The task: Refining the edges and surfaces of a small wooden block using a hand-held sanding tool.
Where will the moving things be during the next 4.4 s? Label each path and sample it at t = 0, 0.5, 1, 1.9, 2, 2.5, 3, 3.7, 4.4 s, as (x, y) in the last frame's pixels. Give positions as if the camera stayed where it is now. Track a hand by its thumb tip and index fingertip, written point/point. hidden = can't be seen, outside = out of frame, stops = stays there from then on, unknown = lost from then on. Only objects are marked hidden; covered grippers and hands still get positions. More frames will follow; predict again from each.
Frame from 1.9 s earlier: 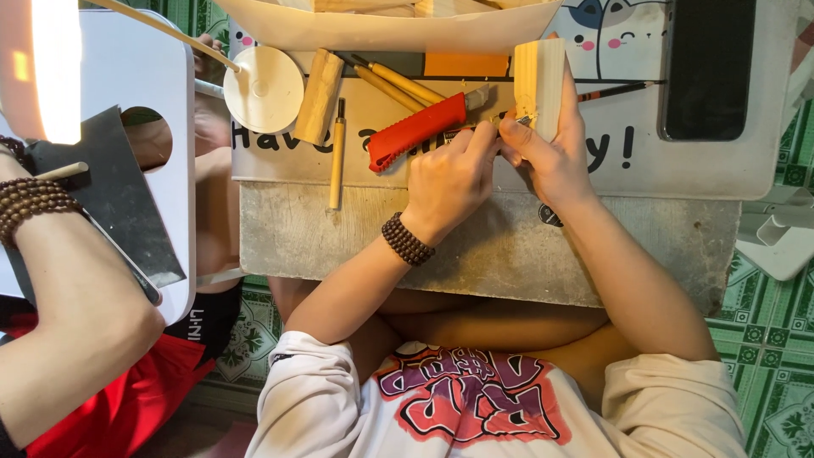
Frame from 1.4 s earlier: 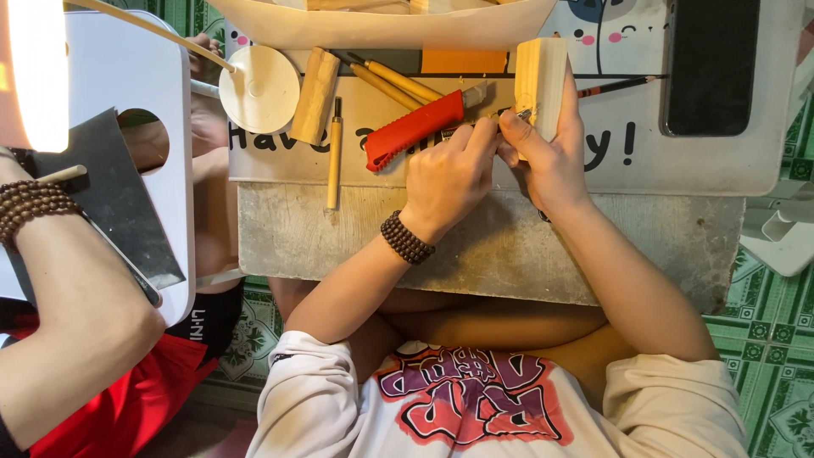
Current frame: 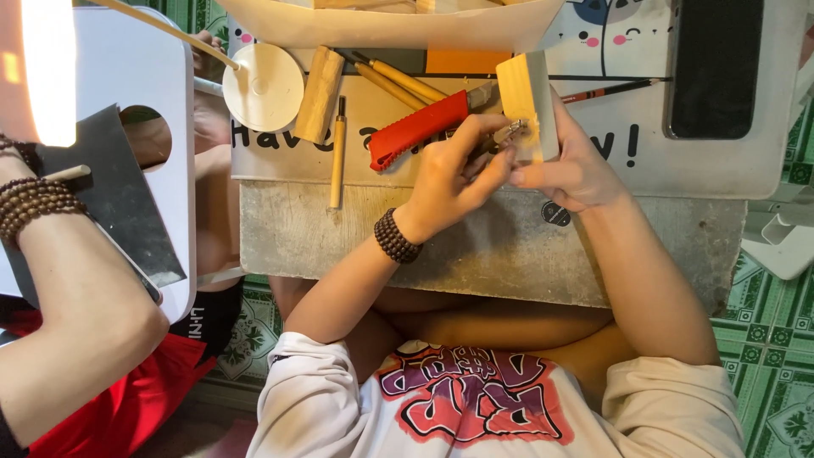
pale wooden block with carved markings: (528, 107) (512, 122) (550, 97) (541, 97) (540, 97) (546, 96) (568, 95) (521, 129) (545, 94)
small metal-tipped carving tool: (490, 144) (481, 140) (502, 146) (497, 143) (496, 140) (499, 135) (485, 131) (461, 106) (495, 135)
left hand: (511, 155)/(507, 131) (495, 139)/(502, 126) (506, 157)/(501, 153) (499, 147)/(487, 157) (497, 141)/(484, 154) (485, 138)/(489, 149) (525, 155)/(502, 115) (479, 130)/(469, 73) (499, 144)/(493, 140)
right hand: (514, 176)/(510, 78) (497, 200)/(498, 93) (512, 154)/(547, 47) (512, 131)/(543, 52) (509, 128)/(537, 55) (512, 119)/(534, 68) (593, 96)/(554, 52) (534, 160)/(507, 109) (519, 145)/(535, 88)

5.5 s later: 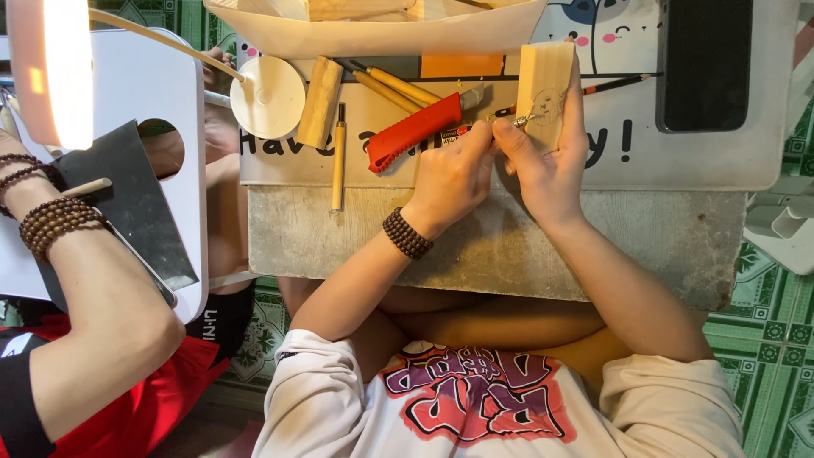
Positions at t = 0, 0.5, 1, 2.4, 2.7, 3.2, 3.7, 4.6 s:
small metal-tipped carving tool: (491, 134) (496, 125) (457, 104) (469, 125) (473, 131) (487, 142) stops
left hand: (489, 141)/(485, 149) (494, 139)/(488, 146) (456, 107)/(472, 116) (508, 152)/(482, 127) (480, 136)/(480, 136) (495, 148)/(493, 146) (491, 151)/(491, 155) (491, 151)/(485, 153)
right hand: (501, 122)/(568, 53) (503, 116)/(556, 61) (499, 115)/(534, 71) (549, 102)/(553, 35) (573, 80)/(525, 71) (564, 95)/(526, 66) (506, 131)/(538, 65) (505, 130)/(542, 59)

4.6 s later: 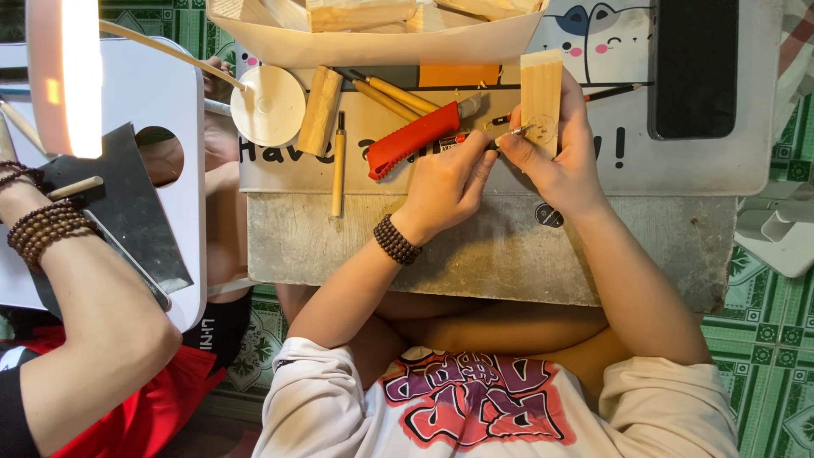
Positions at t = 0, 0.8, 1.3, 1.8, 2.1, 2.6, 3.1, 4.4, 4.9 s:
pale wooden block with carved markings: (541, 104) (538, 106) (541, 107) (537, 113) (500, 157) (540, 96) (528, 114) (534, 119) (538, 120)
small metal-tipped carving tool: (491, 144) (487, 142) (490, 142) (472, 136) (440, 129) (464, 142) (479, 143) (493, 148) (495, 145)
left hand: (490, 156)/(484, 158) (474, 154)/(477, 148) (486, 153)/(481, 154) (489, 143)/(491, 138) (476, 132)/(475, 100) (502, 154)/(495, 138) (494, 143)/(494, 136) (498, 157)/(491, 167) (494, 155)/(498, 167)
right hand: (504, 136)/(539, 67) (499, 129)/(537, 81) (504, 124)/(539, 88) (557, 109)/(538, 90) (504, 159)/(481, 122) (540, 128)/(532, 64) (548, 112)/(521, 90) (499, 138)/(519, 105) (497, 139)/(520, 104)

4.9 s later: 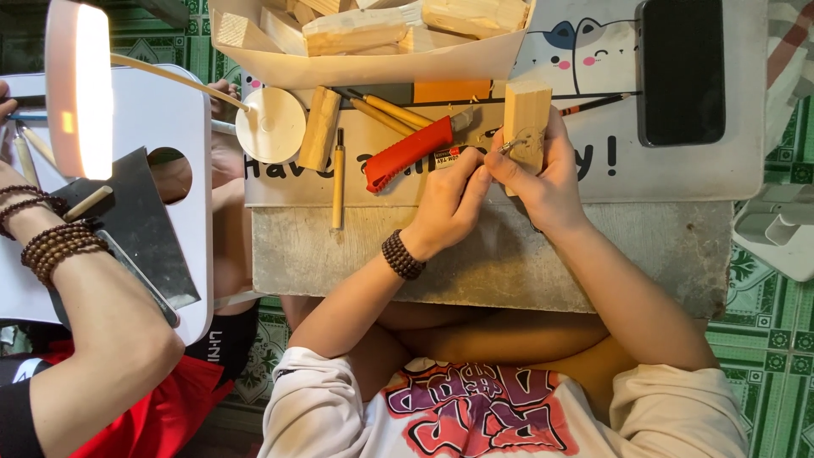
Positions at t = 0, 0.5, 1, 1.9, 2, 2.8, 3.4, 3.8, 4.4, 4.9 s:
pale wooden block with carved markings: (527, 132) (528, 131) (539, 132) (529, 125) (528, 124) (516, 125) (521, 115) (538, 113) (535, 109) (529, 111)
small metal-tipped carving tool: (486, 158) (487, 159) (488, 157) (487, 150) (485, 153) (449, 138) (468, 158) (486, 161) stops
left hand: (485, 168)/(491, 179) (486, 170)/(490, 177) (491, 164)/(490, 174) (494, 159)/(488, 167) (491, 157)/(489, 167) (458, 146)/(464, 140) (500, 177)/(485, 147) (488, 170)/(486, 166) (494, 172)/(487, 168) (486, 172)/(482, 168)
right hand: (488, 152)/(508, 118) (489, 153)/(508, 123) (503, 142)/(530, 113) (488, 142)/(509, 111) (489, 150)/(507, 108) (509, 163)/(526, 116) (535, 115)/(517, 89) (539, 135)/(523, 88) (491, 168)/(510, 89) (490, 161)/(508, 105)

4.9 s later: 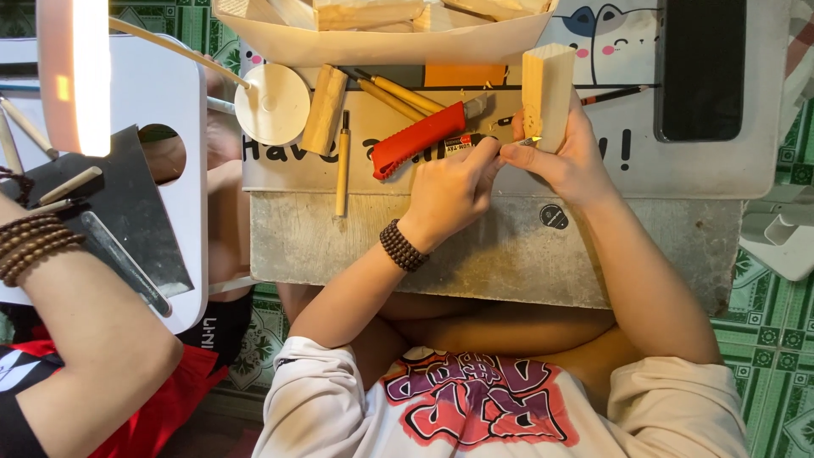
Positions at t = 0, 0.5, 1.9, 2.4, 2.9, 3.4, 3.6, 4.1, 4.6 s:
pale wooden block with carved markings: (547, 99) (540, 95) (541, 116) (560, 113) (535, 108) (522, 135) (509, 144) (539, 112) (538, 121)
small metal-tipped carving tool: (500, 151) (493, 146) (482, 140) (487, 145) (468, 151) (467, 126) (465, 120) (488, 139) (495, 146)
left hand: (500, 161)/(495, 158) (490, 154)/(486, 153) (485, 143)/(490, 155) (503, 159)/(489, 147) (496, 157)/(487, 118) (490, 149)/(480, 102) (496, 140)/(479, 100) (490, 146)/(492, 146) (498, 153)/(494, 155)
right hand: (503, 150)/(525, 92) (497, 134)/(518, 97) (554, 124)/(515, 110) (570, 152)/(526, 84) (600, 112)/(524, 73) (522, 159)/(517, 105) (509, 187)/(499, 114) (521, 139)/(534, 97) (507, 149)/(526, 88)

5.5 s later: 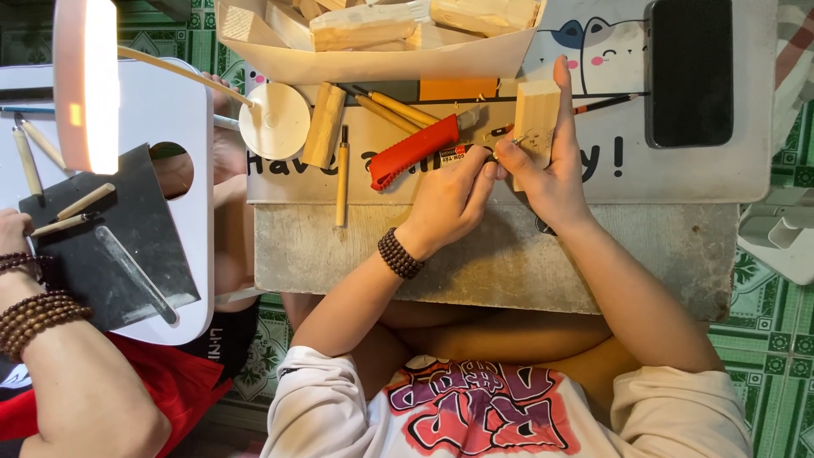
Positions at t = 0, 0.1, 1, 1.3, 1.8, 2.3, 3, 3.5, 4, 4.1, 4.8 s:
pale wooden block with carved markings: (535, 130) (536, 129) (532, 132) (534, 132) (531, 130) (529, 129) (532, 128) (525, 129) (518, 122) (516, 125) (519, 103)
small metal-tipped carving tool: (492, 155) (492, 154) (491, 155) (492, 155) (489, 151) (491, 147) (492, 151) (489, 147) (483, 144) (482, 147) (450, 149)
left hand: (490, 169)/(493, 173) (490, 169)/(490, 174) (493, 166)/(489, 173) (494, 167)/(486, 173) (477, 162)/(476, 165) (488, 167)/(482, 163) (492, 166)/(485, 168) (485, 159)/(476, 159) (485, 154)/(481, 163) (484, 153)/(480, 169) (486, 153)/(485, 145)
right hand: (504, 138)/(562, 62) (503, 139)/(564, 62) (499, 148)/(513, 114) (498, 146)/(514, 118) (495, 137)/(513, 116) (496, 136)/(522, 105) (498, 138)/(526, 101) (492, 130)/(503, 119) (483, 151)/(500, 108) (489, 168)/(508, 98) (544, 139)/(549, 73)

